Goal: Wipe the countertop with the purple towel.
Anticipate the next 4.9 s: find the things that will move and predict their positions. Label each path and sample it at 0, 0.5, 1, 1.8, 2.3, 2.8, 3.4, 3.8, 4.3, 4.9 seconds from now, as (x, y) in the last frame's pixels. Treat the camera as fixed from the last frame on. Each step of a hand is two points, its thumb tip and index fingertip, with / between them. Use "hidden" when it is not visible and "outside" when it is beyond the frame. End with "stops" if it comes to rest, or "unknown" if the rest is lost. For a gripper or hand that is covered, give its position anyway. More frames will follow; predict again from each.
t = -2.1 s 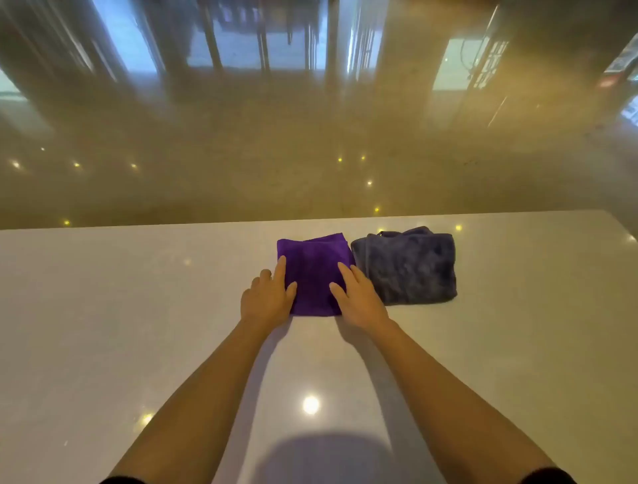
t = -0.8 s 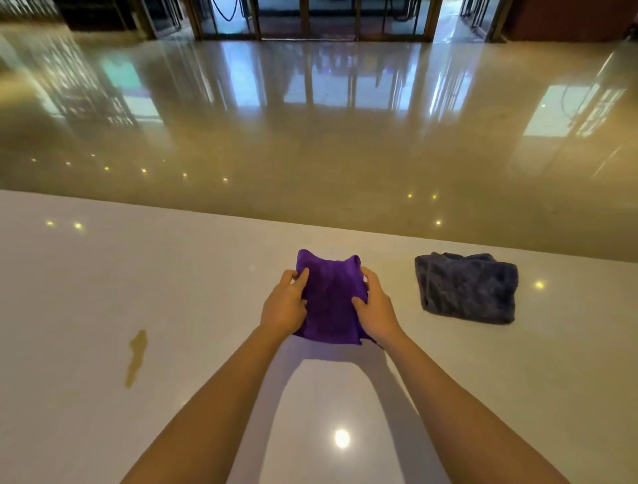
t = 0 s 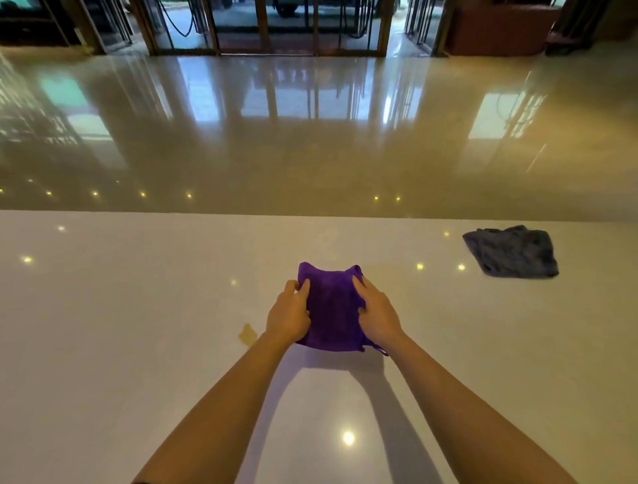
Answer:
purple towel: (332, 307) (331, 321) (331, 319) (331, 318) (280, 329) (272, 367) (326, 382) (349, 342) stops
left hand: (304, 305)/(302, 277) (313, 316)/(306, 287) (257, 332)/(249, 305) (217, 353)/(209, 328) (218, 353)/(210, 329) (217, 355)/(210, 330) (215, 354)/(208, 330) (216, 354)/(209, 330) (217, 354)/(207, 330) (255, 330)/(249, 306)
right hand: (361, 306)/(351, 273) (339, 321)/(350, 288) (307, 323)/(325, 289) (304, 318)/(312, 291) (252, 335)/(253, 310) (245, 386)/(234, 358) (305, 405)/(295, 368) (324, 356)/(326, 321) (321, 341)/(333, 310) (357, 320)/(378, 293)

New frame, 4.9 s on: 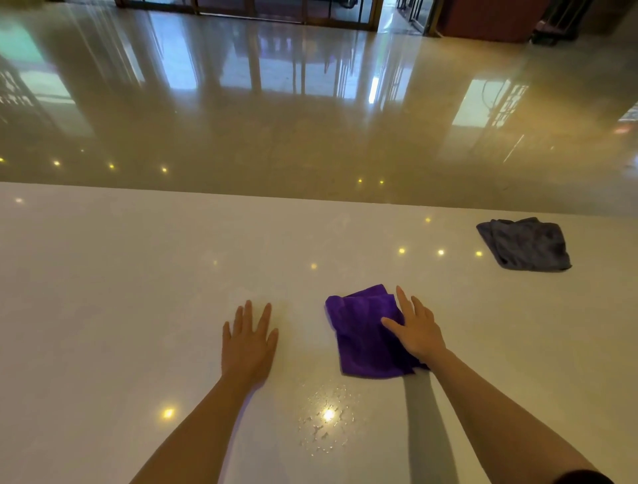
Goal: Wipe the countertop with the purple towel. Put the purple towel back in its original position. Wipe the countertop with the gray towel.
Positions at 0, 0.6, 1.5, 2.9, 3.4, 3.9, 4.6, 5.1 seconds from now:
purple towel: (371, 333) (373, 334) (445, 293) (455, 242) (449, 242) stops
gray towel: (526, 245) (526, 245) (526, 245) (526, 245) (520, 249) (522, 249) (486, 246) (396, 294)
left hand: (272, 326)/(263, 299) (353, 324)/(347, 306) (430, 284)/(425, 253) (446, 239)/(438, 214) (520, 242)/(494, 224) (511, 243)/(509, 235) (467, 241)/(460, 225) (371, 289)/(364, 271)
right hand: (380, 315)/(400, 286) (389, 322)/(398, 324) (474, 278)/(477, 263) (481, 235)/(477, 215) (548, 241)/(567, 239) (554, 242)/(556, 230) (521, 238)/(513, 222) (437, 287)/(430, 263)

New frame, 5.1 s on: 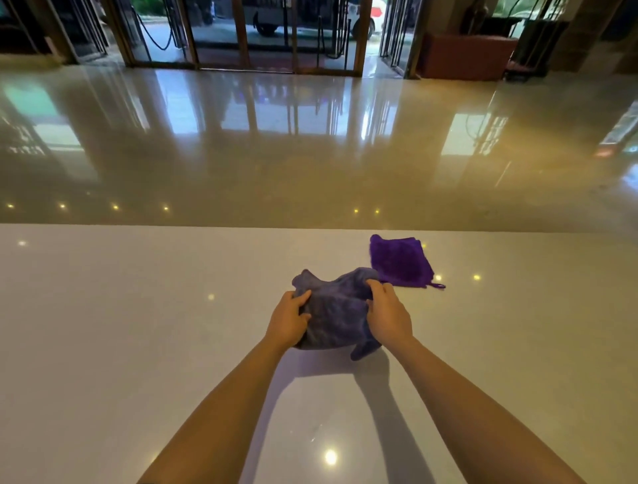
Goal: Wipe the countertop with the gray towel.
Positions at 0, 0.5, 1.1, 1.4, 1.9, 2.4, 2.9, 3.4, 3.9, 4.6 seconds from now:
gray towel: (337, 311) (297, 350) (289, 358) (291, 356) (292, 352) (279, 348) (237, 375) (212, 426) (235, 435) (302, 391)
left hand: (308, 307)/(305, 290) (258, 336)/(258, 330) (191, 358)/(185, 332) (152, 383)/(149, 357) (152, 385)/(151, 358) stops
right hand: (369, 302)/(365, 280) (313, 338)/(318, 318) (252, 361)/(288, 320) (247, 354)/(286, 317) (258, 345)/(282, 317) (253, 346)/(254, 322) (203, 391)/(197, 368) (162, 465)/(172, 422) (192, 474)/(204, 428) (273, 411)/(280, 374)

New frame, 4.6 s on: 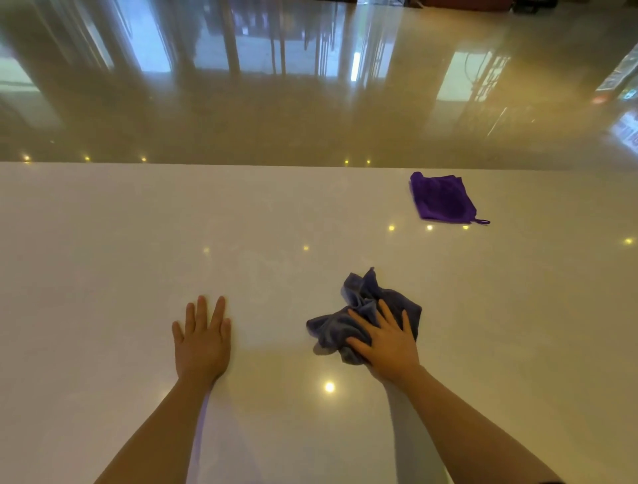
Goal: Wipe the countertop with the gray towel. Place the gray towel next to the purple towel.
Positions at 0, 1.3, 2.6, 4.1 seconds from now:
gray towel: (367, 318) (318, 278) (270, 299) (540, 192)
left hand: (224, 319)/(217, 294) (225, 318)/(215, 292) (239, 293)/(234, 286) (493, 175)/(505, 185)
right hand: (348, 335)/(348, 304) (291, 285)/(296, 265) (292, 280)/(298, 276) (584, 185)/(574, 182)

